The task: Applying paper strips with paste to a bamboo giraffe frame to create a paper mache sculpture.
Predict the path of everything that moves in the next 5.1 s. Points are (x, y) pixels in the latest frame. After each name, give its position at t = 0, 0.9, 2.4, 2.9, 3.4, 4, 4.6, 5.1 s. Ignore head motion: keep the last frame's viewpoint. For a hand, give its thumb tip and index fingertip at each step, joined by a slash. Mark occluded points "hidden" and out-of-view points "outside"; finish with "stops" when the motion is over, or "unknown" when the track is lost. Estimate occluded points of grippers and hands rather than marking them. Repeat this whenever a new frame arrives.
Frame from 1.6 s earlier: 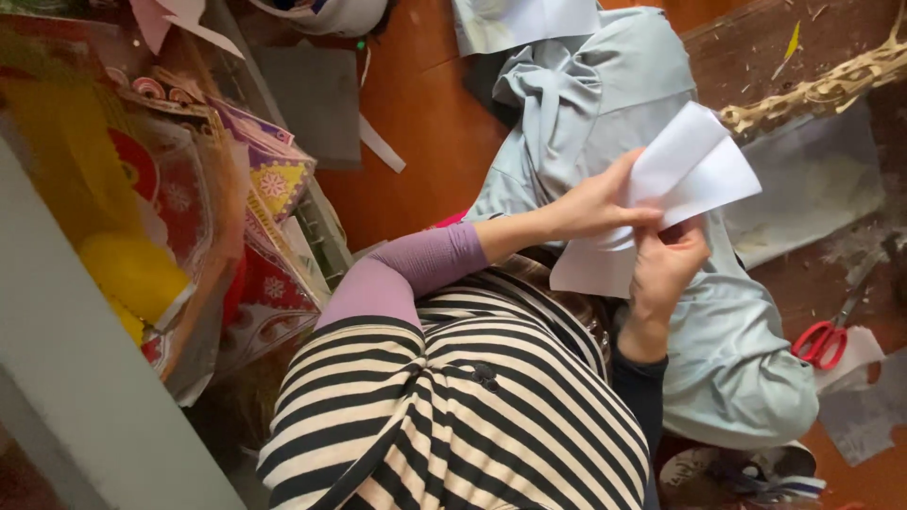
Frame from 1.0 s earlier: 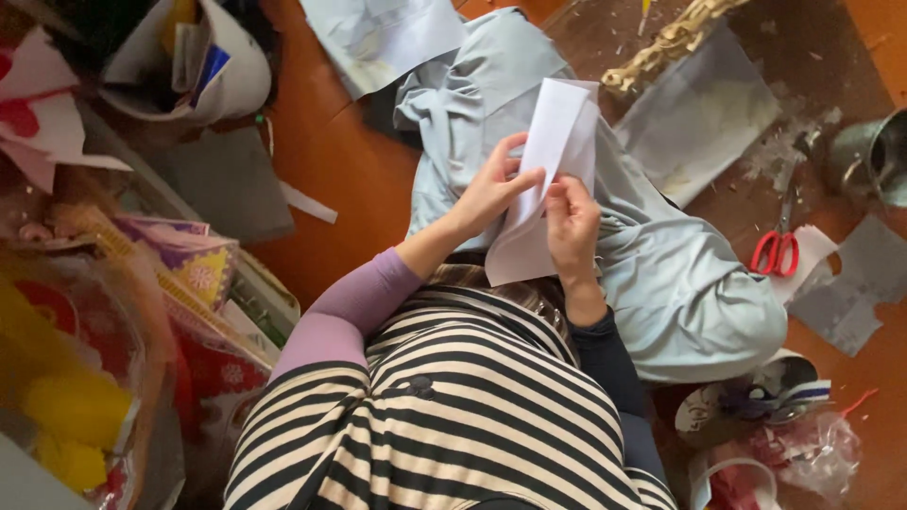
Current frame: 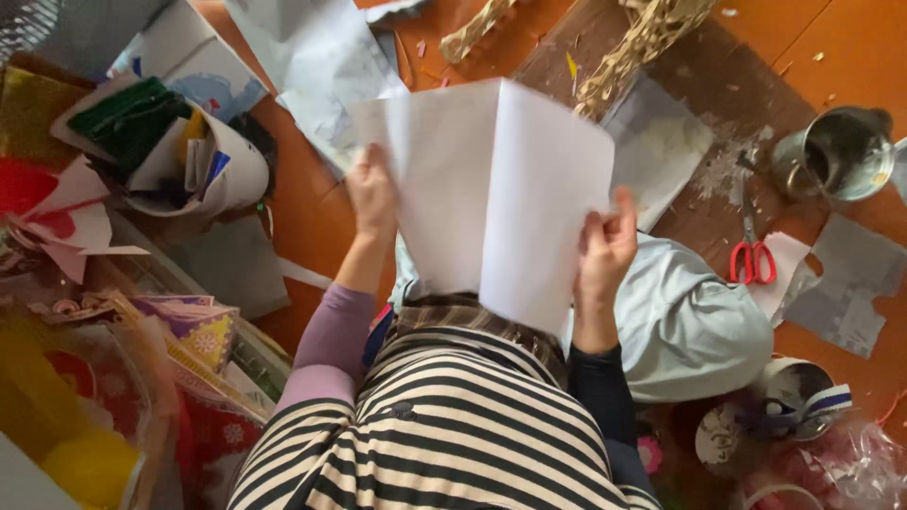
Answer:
white paper sheet: (489, 198) (464, 249) (552, 251) (593, 262) (610, 252) (735, 245) (643, 240) (642, 253)
woven bamboo giraffe frame: (652, 25) (652, 25) (652, 25) (652, 25) (652, 25) (688, 46) (622, 76) (622, 76)
left hand: (375, 145)/(389, 156) (457, 183)/(465, 159) (509, 188)/(515, 149) (573, 222)/(556, 228) (571, 239)/(571, 246) (608, 124)/(612, 136) (632, 213)/(649, 206) (647, 222)/(658, 221)
right hand: (590, 214)/(619, 189) (561, 209)/(577, 187) (613, 253)/(649, 221) (696, 238)/(737, 218) (686, 201)/(690, 199) (807, 264)/(824, 269) (696, 218)/(707, 211) (692, 218)/(705, 211)

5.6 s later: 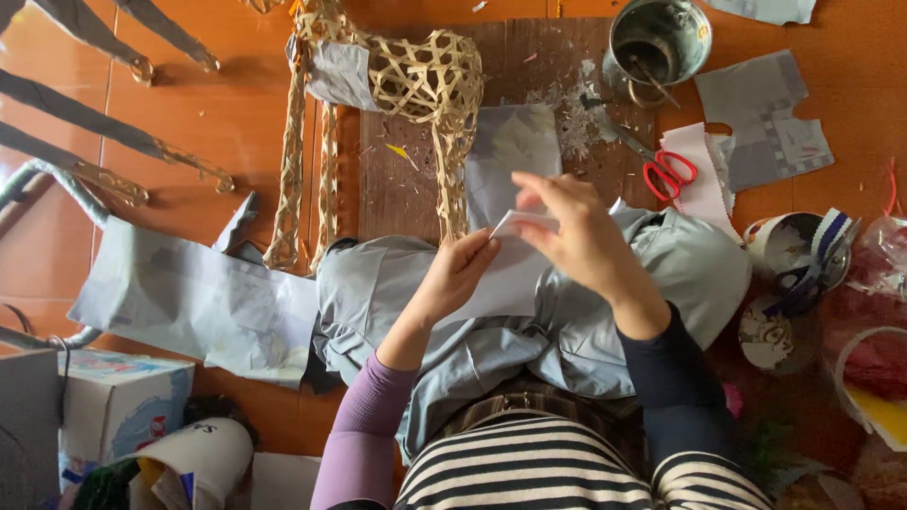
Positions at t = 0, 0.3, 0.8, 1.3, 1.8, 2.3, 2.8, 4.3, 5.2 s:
white paper sheet: (507, 276) (513, 251) (434, 211) (444, 207) (435, 211) (433, 205) (442, 174) (441, 164) (426, 153)
woven bamboo giraffe frame: (397, 78) (397, 78) (397, 78) (397, 78) (394, 95) (395, 95) (391, 98) (396, 84) (376, 99)
left hand: (496, 244)/(496, 254) (469, 253)/(464, 266) (410, 158)/(405, 166) (423, 146)/(425, 165) (421, 142)/(428, 159) (422, 137)/(423, 155) (442, 177)/(414, 152) (437, 196)/(456, 189) (415, 180)/(448, 184)
right hand: (514, 226)/(517, 184) (525, 158)/(530, 154) (435, 106)/(441, 109) (442, 99)/(456, 103) (427, 151)/(466, 123) (426, 143)/(441, 138) (427, 149)/(435, 153) (446, 207)/(443, 174) (422, 221)/(412, 202)

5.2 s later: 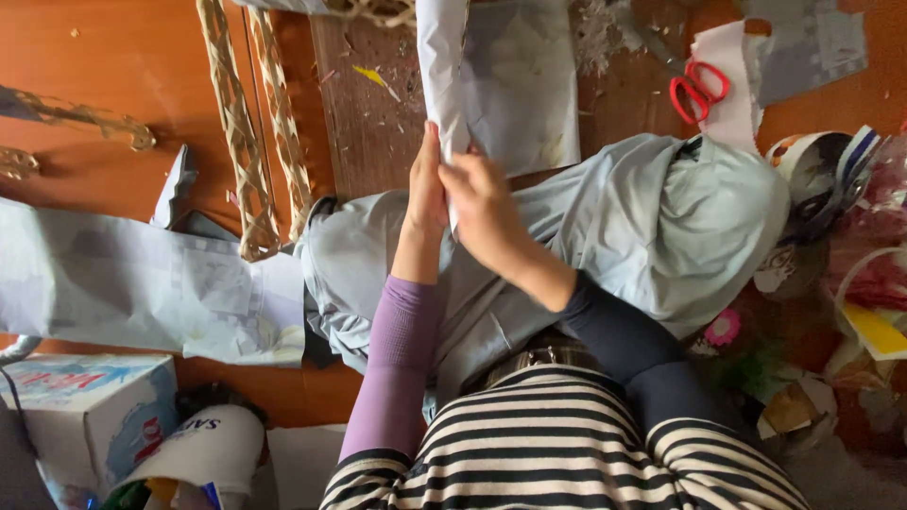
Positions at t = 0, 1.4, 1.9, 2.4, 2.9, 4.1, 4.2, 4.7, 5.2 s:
white paper sheet: (446, 92) (439, 85) (438, 75) (434, 73) (436, 78) (430, 80) (433, 73) (428, 66) (426, 53)
woven bamboo giraffe frame: (361, 9) outside outside outside outside outside outside outside outside
paste brush: hidden hidden outside (667, 13) (572, 112) (594, 149) (545, 172) (550, 144) (604, 17)
grey printed paper sheet: (519, 85) (519, 85) (519, 85) (519, 85) (519, 85) (519, 85) (519, 85) (515, 18) (533, 5)
left hand: (427, 126)/(467, 127) (419, 116)/(453, 123) (421, 101)/(453, 117) (416, 102)/(448, 111) (417, 103)/(448, 113) (410, 104)/(445, 115) (413, 103)/(449, 116) (411, 101)/(445, 114) (408, 90)/(433, 94)
right hand: (454, 188)/(442, 166) (658, 26)/(659, 13) outside (681, 66)/(657, 69) (596, 151)/(581, 122) (617, 193)/(602, 174) (585, 192)/(575, 176) (584, 186)/(574, 162) (605, 38)/(613, 48)

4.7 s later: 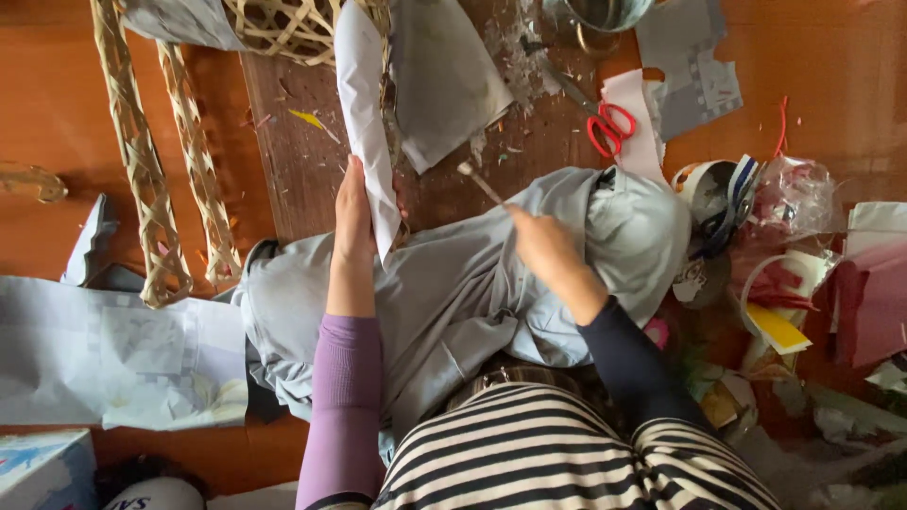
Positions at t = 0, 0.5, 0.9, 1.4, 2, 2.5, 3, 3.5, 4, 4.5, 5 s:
white paper sheet: (366, 127) (363, 115) (344, 102) (338, 93) (339, 93) (340, 92) (342, 103) (340, 113) stops
woven bamboo giraffe frame: (276, 23) outside outside outside outside outside outside (242, 11) (243, 6) outside (234, 1)
paste brush: (489, 191) (539, 74) (531, 67) (591, 28) outside (609, 54) (504, 165) (469, 200) (478, 131) (405, 103) (444, 111)
grey printed paper sheet: (445, 82) (458, 69) (445, 118) stops
left hand: (351, 161)/(385, 171) (347, 150)/(373, 152) (337, 128)/(365, 130) (326, 116)/(352, 122) (328, 117)/(357, 124) (324, 114)/(358, 119) (327, 136)/(362, 145) (327, 143)/(362, 148) stops
right hand: (525, 229)/(513, 207) (529, 95)/(537, 103) (508, 107)/(513, 111) (557, 92)/(564, 80) (584, 4)/(584, 8) (595, 98)/(587, 83) (533, 192)/(521, 175) (503, 232)/(486, 210) (495, 176)/(496, 180) (435, 145)/(421, 117) (470, 146)/(461, 126)

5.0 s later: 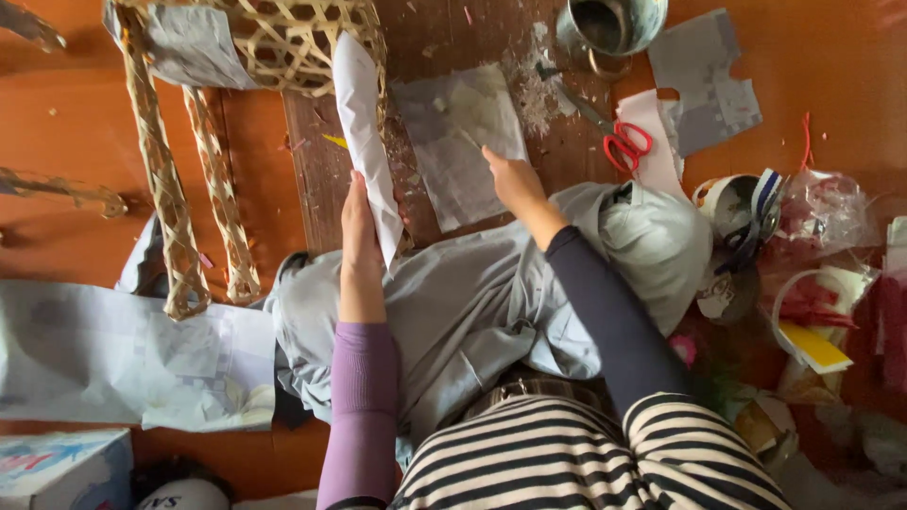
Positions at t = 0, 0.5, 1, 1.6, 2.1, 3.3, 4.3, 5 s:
white paper sheet: (366, 144) (370, 138) (372, 139) (376, 136) (367, 136) (368, 138) (375, 145) (384, 157)
woven bamboo giraffe frame: (272, 45) (285, 56) (285, 43) (290, 28) (285, 67) (274, 56) (261, 44) (255, 53)
paste brush: (466, 136) (490, 212) (583, 182) (630, 38) stops
right hand: (493, 167)/(484, 148) (534, 204)/(518, 205) (633, 187)/(617, 182) (643, 60)/(631, 67) (489, 215)/(475, 185) (461, 235)/(452, 221) (473, 189)/(480, 167) (424, 191)/(428, 163)

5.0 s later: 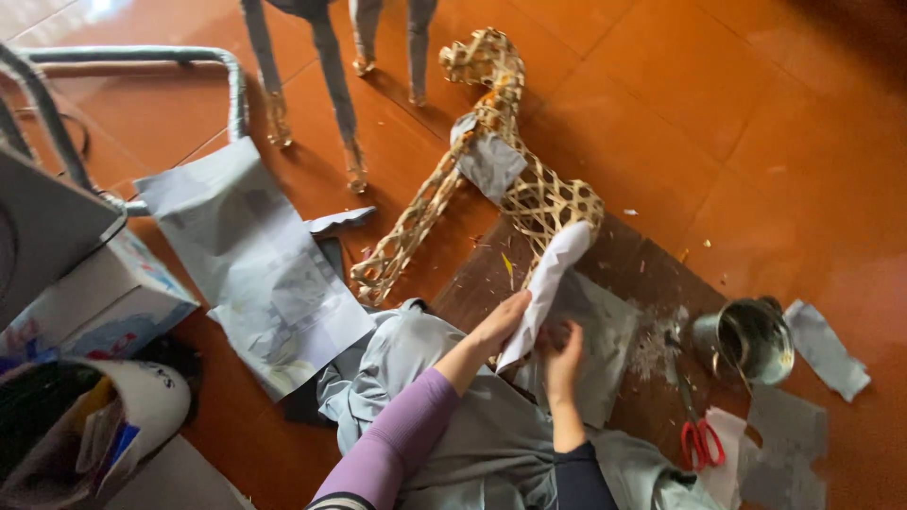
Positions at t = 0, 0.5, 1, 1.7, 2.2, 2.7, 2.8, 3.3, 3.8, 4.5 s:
white paper sheet: (543, 290) (544, 282) (546, 290) (572, 298) (562, 335) (552, 372) (552, 371) (552, 374) (549, 373) (543, 374)
woven bamboo giraffe frame: (531, 191) (524, 187) (528, 200) (556, 201) (546, 197) (551, 194) (551, 191) (551, 199) (546, 201) (548, 207)
grey printed paper sheet: (584, 340) (710, 337) (667, 383) (556, 501) (563, 314) (568, 289) (569, 289) (564, 297) (557, 291) (553, 297)
left hand: (529, 292)/(543, 298) (531, 285)/(543, 295) (532, 293)/(544, 305) (553, 302)/(573, 319) (557, 310)/(573, 312) (550, 310)/(569, 313) (550, 310)/(568, 312) (552, 312)/(568, 312) (549, 310)/(566, 311) (533, 288)/(546, 287)
right hand: (544, 331)/(561, 318) (763, 368)/(796, 364) unknown

